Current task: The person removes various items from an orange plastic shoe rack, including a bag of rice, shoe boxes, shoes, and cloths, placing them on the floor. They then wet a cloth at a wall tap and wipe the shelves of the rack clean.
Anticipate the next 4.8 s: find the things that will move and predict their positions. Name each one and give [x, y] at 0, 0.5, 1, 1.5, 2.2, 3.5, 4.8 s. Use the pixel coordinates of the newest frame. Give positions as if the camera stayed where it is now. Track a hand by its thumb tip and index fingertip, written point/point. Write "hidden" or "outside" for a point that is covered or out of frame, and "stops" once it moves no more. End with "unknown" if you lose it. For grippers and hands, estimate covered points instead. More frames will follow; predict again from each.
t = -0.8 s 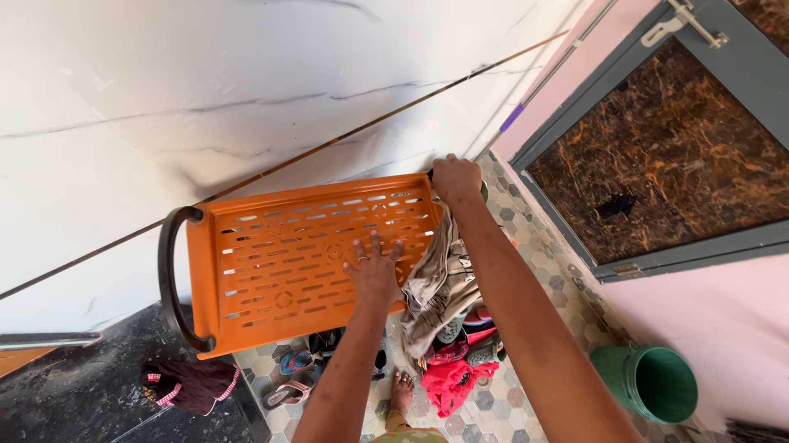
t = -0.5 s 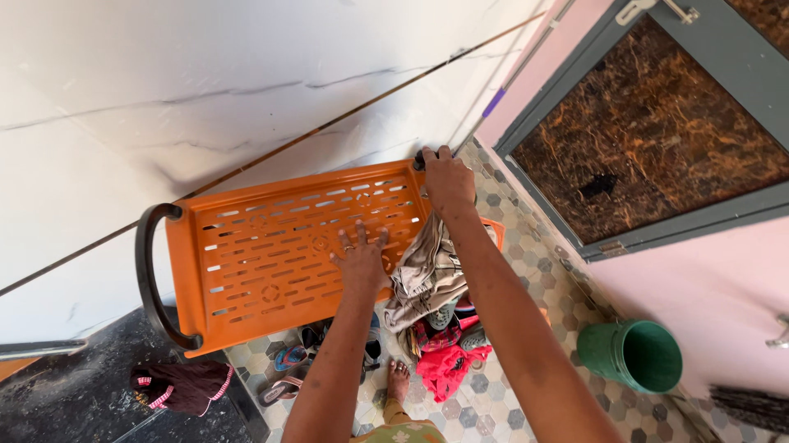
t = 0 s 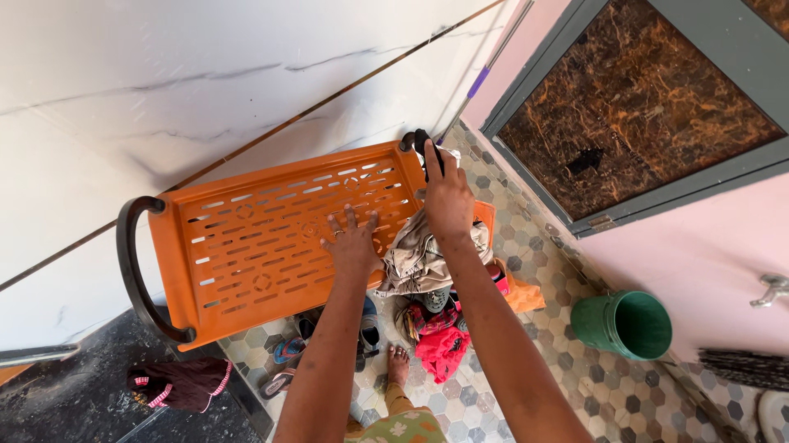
beige patterned cloth: [417, 252] [416, 250] [413, 259] [385, 259] [400, 228] [368, 196] [265, 186]
left hand: [380, 270]/[375, 211] [381, 271]/[373, 213] [380, 264]/[373, 212] [358, 263]/[358, 213] [296, 300]/[264, 236] [292, 301]/[242, 239] [281, 300]/[232, 237]
right hand: [425, 190]/[431, 142] [437, 228]/[452, 199] [410, 270]/[439, 249] [388, 272]/[398, 247] [378, 193]/[390, 173] [300, 180]/[317, 159] [172, 191]/[149, 176]

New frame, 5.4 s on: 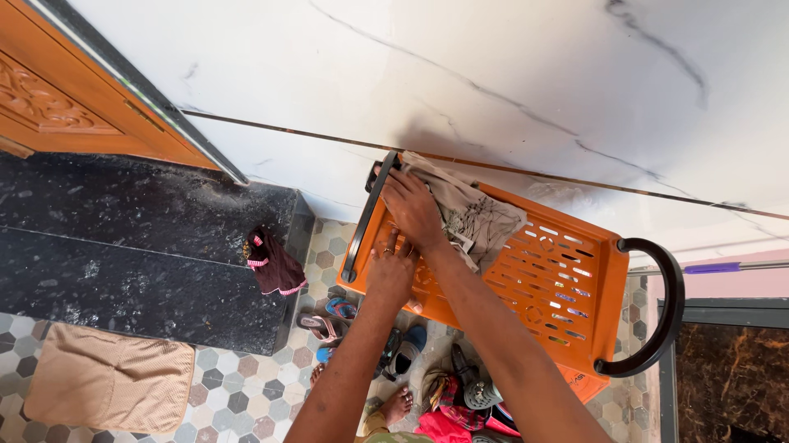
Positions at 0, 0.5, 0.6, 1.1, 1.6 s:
beige patterned cloth: [464, 215] [482, 228] [496, 238] [577, 305] [565, 346]
right hand: [386, 193]/[381, 180] [408, 207]/[403, 183] [428, 212]/[424, 191] [547, 244]/[552, 228] [539, 288]/[557, 278]

